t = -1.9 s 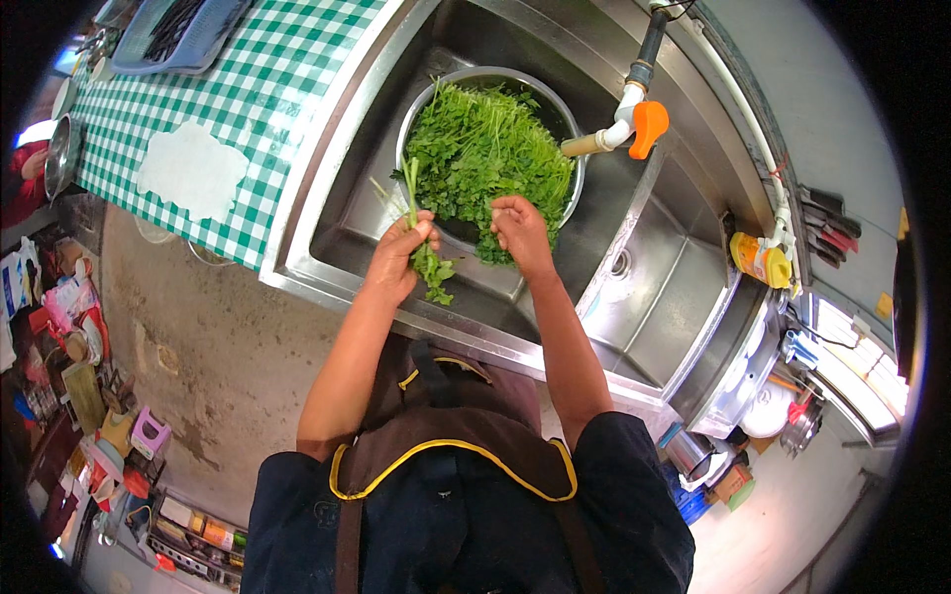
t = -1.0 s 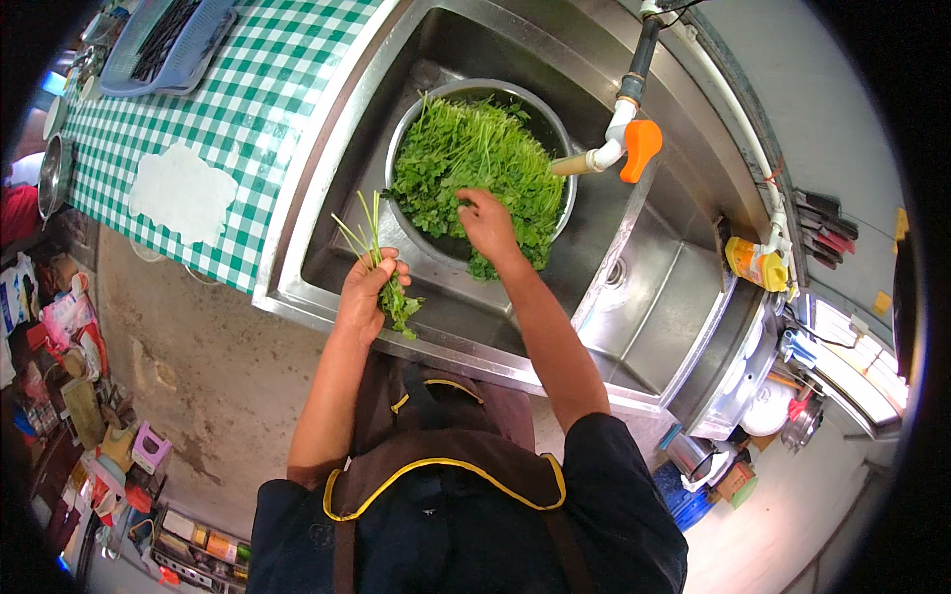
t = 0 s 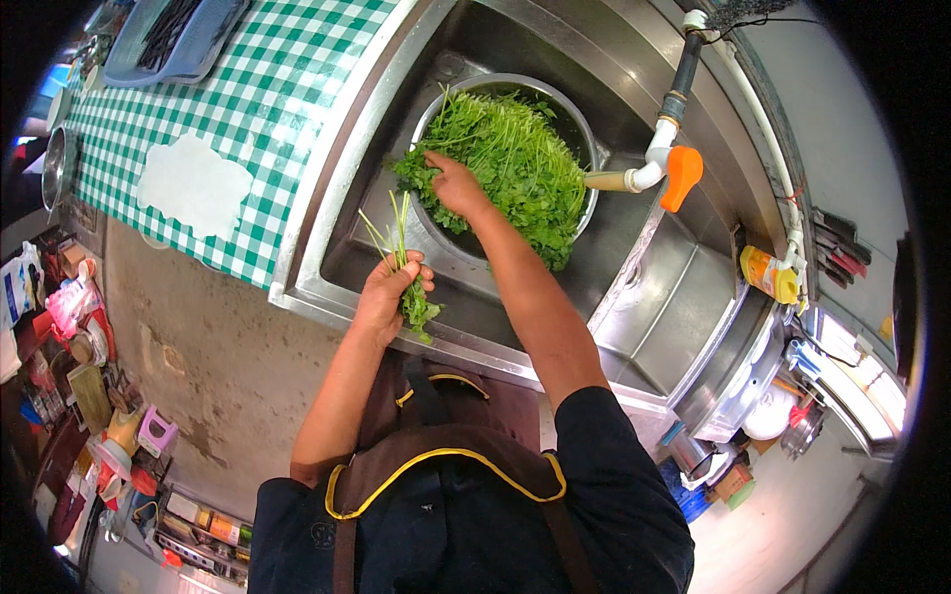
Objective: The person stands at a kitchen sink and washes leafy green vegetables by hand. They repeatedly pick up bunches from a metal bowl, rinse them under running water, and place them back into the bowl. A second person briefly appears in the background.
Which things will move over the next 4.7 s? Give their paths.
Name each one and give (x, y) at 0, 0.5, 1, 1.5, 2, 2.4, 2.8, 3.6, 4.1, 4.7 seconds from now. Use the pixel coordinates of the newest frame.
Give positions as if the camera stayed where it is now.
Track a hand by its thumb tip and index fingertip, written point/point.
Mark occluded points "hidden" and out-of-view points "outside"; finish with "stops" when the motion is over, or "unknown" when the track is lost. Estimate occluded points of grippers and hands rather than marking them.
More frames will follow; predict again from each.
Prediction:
small bunch of leafy green stems: (406, 273) (403, 275) (402, 276) (410, 273) (426, 262) (450, 257) (401, 276) (402, 271) (405, 267) (415, 260)
left hand: (415, 264)/(420, 258) (413, 265)/(418, 260) (412, 266)/(416, 260) (420, 261)/(426, 256) (428, 244)/(437, 247) (464, 240)/(467, 233) (414, 269)/(418, 257) (412, 265)/(415, 256) (417, 259)/(420, 251) (427, 251)/(430, 245)
right hand: (435, 181)/(426, 154) (462, 165)/(458, 155) (446, 194)/(453, 195) (486, 199)/(486, 211) (501, 221)/(501, 236) (466, 288)/(473, 289) (472, 244)/(470, 238) (473, 164)/(475, 154) (485, 161)/(488, 166) (503, 189)/(501, 191)

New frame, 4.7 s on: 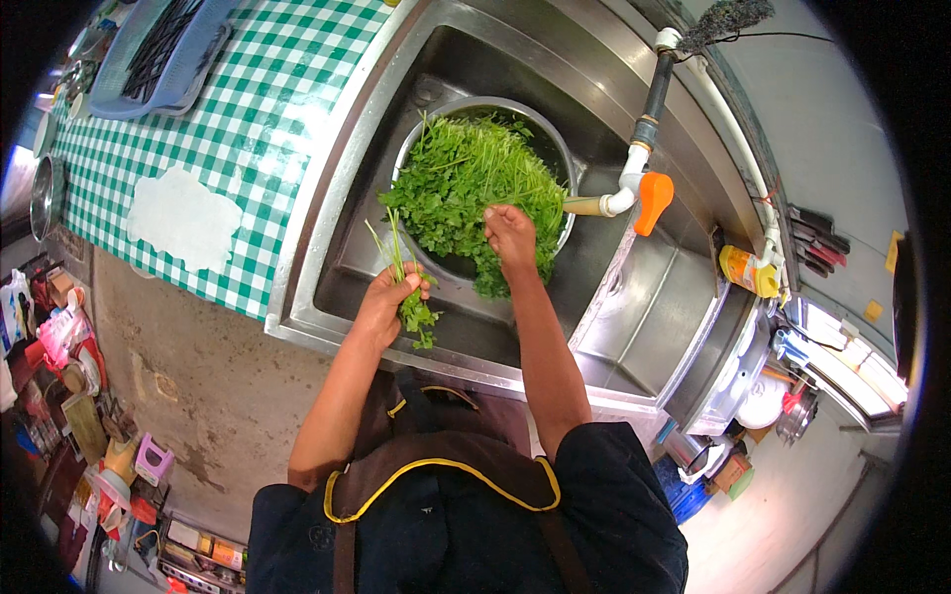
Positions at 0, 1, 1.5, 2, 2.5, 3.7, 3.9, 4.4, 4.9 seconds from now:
small bunch of leafy green stems: (406, 285) (411, 264) (445, 264) (428, 280) (402, 288) (393, 261) (418, 256) (402, 282) (399, 285)
left hand: (417, 276)/(419, 270) (420, 251)/(426, 249) (432, 235)/(463, 245) (441, 269)/(441, 256) (413, 278)/(416, 271) (397, 239)/(410, 240) (422, 236)/(435, 239) (416, 272)/(415, 263) (413, 277)/(415, 268)
right hand: (487, 211)/(485, 213) (544, 206)/(539, 204) (465, 257)/(460, 249) (440, 279)/(419, 256) (450, 179)/(448, 162) (499, 209)/(496, 204) (461, 245)/(457, 239) (444, 206)/(434, 190) (449, 174)/(451, 179)

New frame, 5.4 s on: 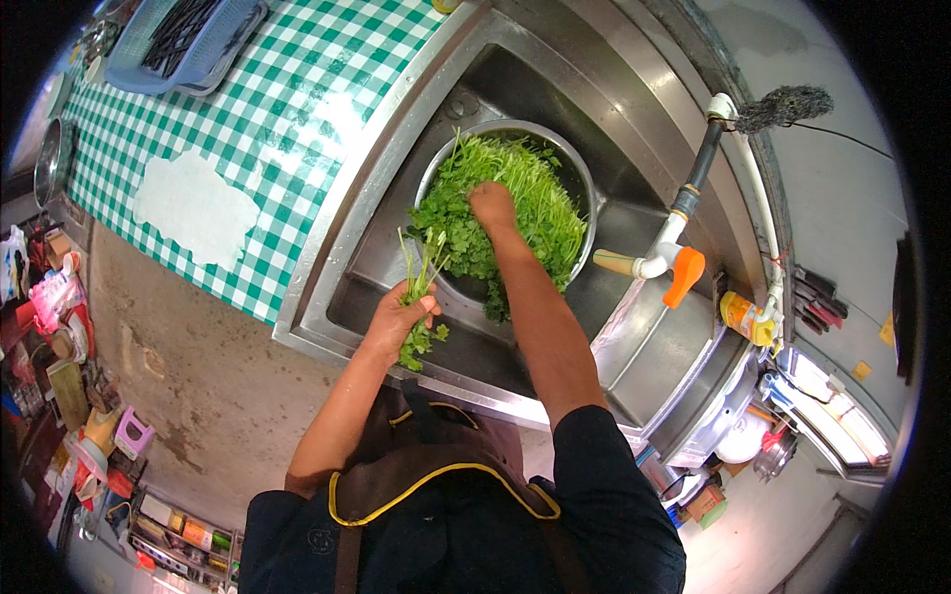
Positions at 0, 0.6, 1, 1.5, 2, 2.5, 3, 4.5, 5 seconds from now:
small bunch of leafy green stems: (418, 303) (424, 290) (440, 284) (410, 303) (414, 305) (408, 301) stops
left hand: (434, 298)/(436, 289) (437, 276)/(442, 272) (450, 271)/(455, 267) (424, 301)/(424, 289) (430, 303)/(430, 290) (421, 299)/(422, 287) (422, 296)/(424, 284) stops
right hand: (467, 191)/(477, 199) (505, 234)/(501, 239) (456, 302)/(462, 302) (452, 220)/(453, 199) (483, 240)/(472, 231) (447, 186)/(463, 190) (485, 203)/(487, 208) (473, 220)/(474, 213) (483, 239)/(478, 234)

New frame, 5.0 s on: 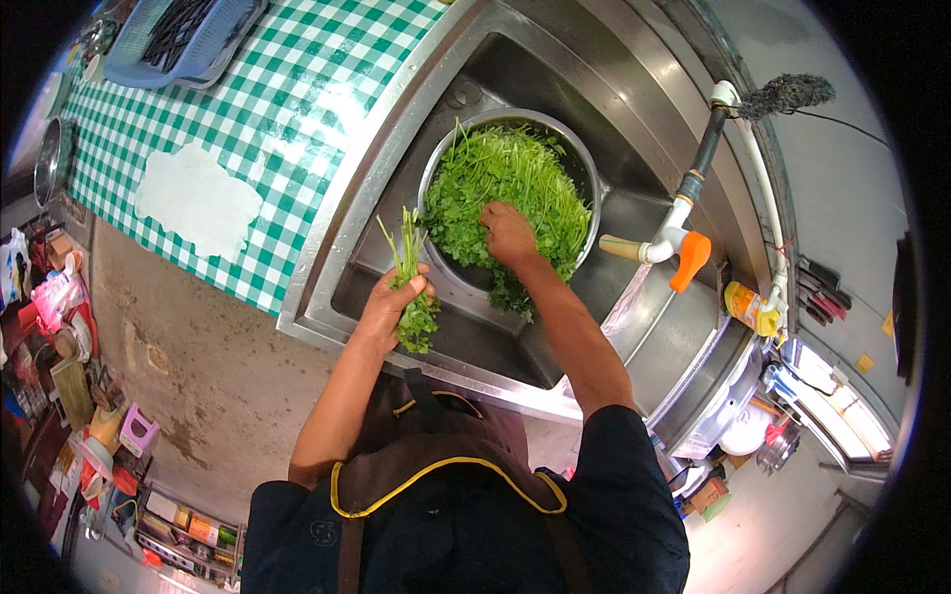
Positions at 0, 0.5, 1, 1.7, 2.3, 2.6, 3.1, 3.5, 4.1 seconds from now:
small bunch of leafy green stems: (410, 284) (407, 287) (401, 296) (400, 297) (427, 280) (433, 276) (449, 266) (434, 260) (416, 290)
left hand: (423, 279)/(425, 270) (420, 284)/(423, 273) (411, 290)/(413, 281) (411, 292)/(413, 282) (435, 270)/(439, 265) (443, 263)/(447, 259) (462, 251)/(465, 249) (449, 258)/(450, 251) (431, 291)/(432, 282)
right hand: (488, 228)/(482, 222) (466, 195)/(466, 192) (471, 208)/(464, 199) (467, 205)/(461, 191) (530, 209)/(520, 200) (544, 214)/(534, 205) (460, 295)/(458, 286) (468, 190)/(461, 194) (494, 163)/(499, 147)

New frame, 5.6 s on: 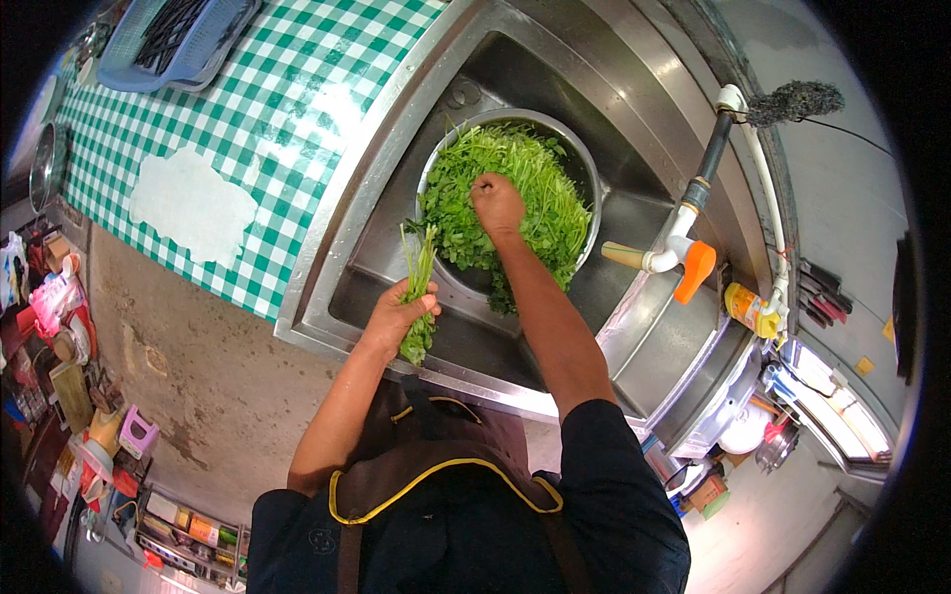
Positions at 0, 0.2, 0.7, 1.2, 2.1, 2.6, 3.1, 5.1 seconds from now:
small bunch of leafy green stems: (418, 297) (422, 296) (429, 274) (441, 271) (418, 284) (418, 285) hidden hidden
left hand: (434, 298)/(434, 289) (436, 296)/(437, 286) (440, 263)/(445, 263) (448, 253)/(457, 252) (431, 277)/(434, 273) (433, 280)/(435, 275) unknown
right hand: (479, 187)/(478, 185) (493, 184)/(493, 182) (502, 232)/(502, 229) (462, 292)/(463, 285) (499, 197)/(498, 188) (480, 206)/(476, 194) (479, 215)/(485, 217) (511, 190)/(512, 187)

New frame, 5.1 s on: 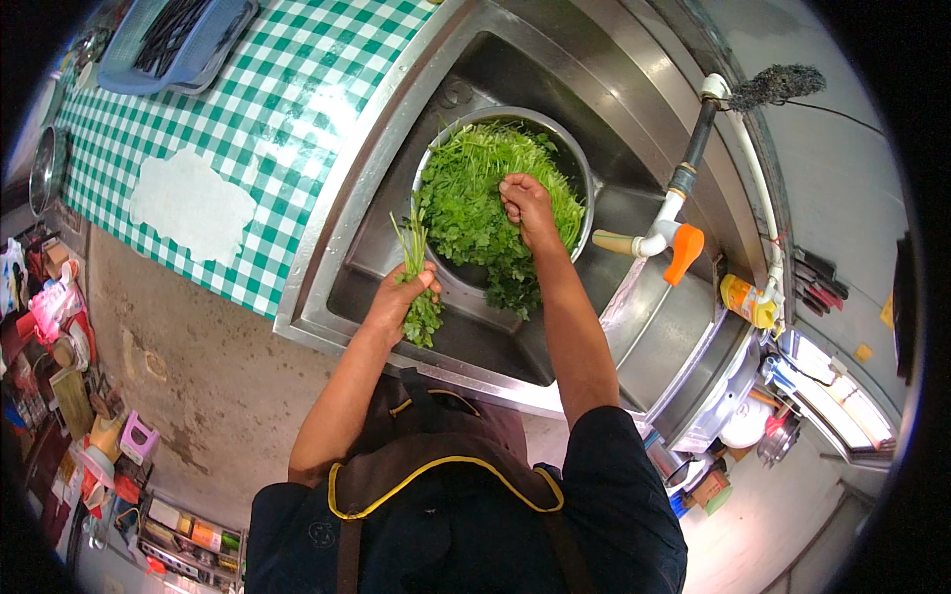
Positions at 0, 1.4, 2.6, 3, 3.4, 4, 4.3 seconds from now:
right hand: (503, 186)/(504, 183) (476, 210)/(474, 201) (481, 222)/(481, 212) (486, 216)/(486, 206) (469, 203)/(482, 198) (460, 198)/(463, 178) (457, 199)/(461, 185)

